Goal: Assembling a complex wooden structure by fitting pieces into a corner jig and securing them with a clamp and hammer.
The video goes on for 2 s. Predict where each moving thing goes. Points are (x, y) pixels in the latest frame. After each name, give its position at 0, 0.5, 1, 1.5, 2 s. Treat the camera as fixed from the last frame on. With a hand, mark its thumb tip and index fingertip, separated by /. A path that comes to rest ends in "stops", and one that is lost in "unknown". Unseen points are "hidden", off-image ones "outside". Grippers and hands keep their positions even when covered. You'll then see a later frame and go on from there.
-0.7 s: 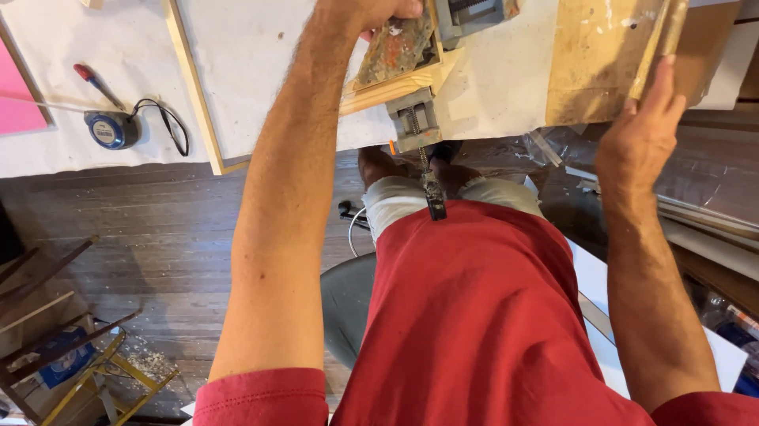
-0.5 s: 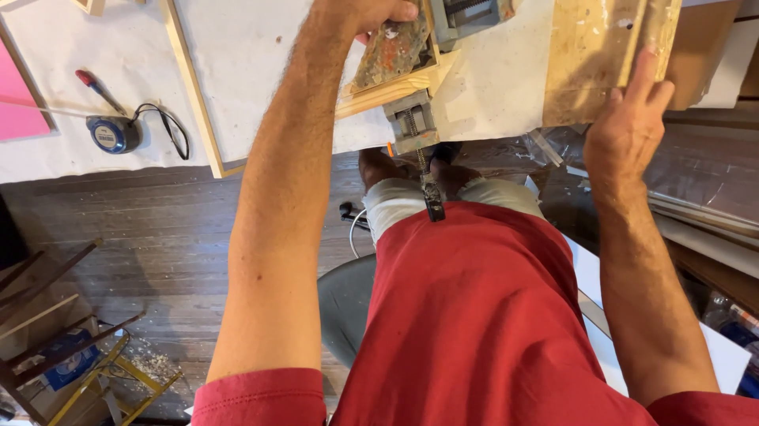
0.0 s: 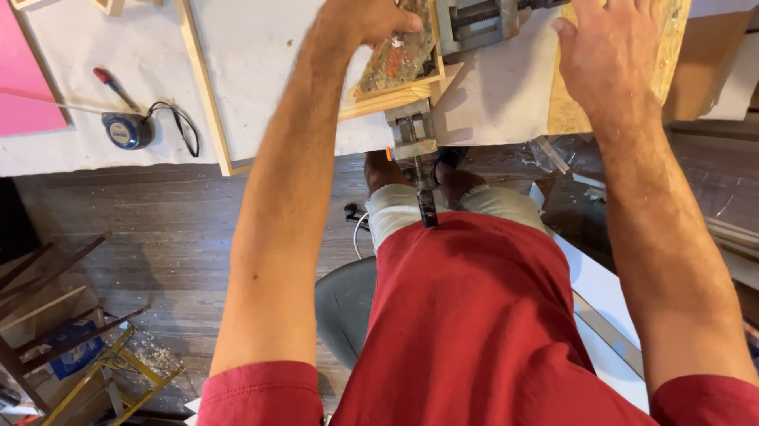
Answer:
wooden-handled hammer: (639, 52) (618, 58) stops
metal corner clamp jig with wood strips: (415, 69) (409, 63) (390, 107) (376, 108) (367, 95)
left hand: (419, 24)/(393, 29) (312, 174)/(311, 157) (315, 186)/(301, 183) (313, 207)/(312, 194) (277, 194)/(281, 193)
right hand: (558, 24)/outside (541, 99)/(544, 73) (449, 186)/(463, 199) (458, 164)/(483, 156) (495, 155)/(497, 167)

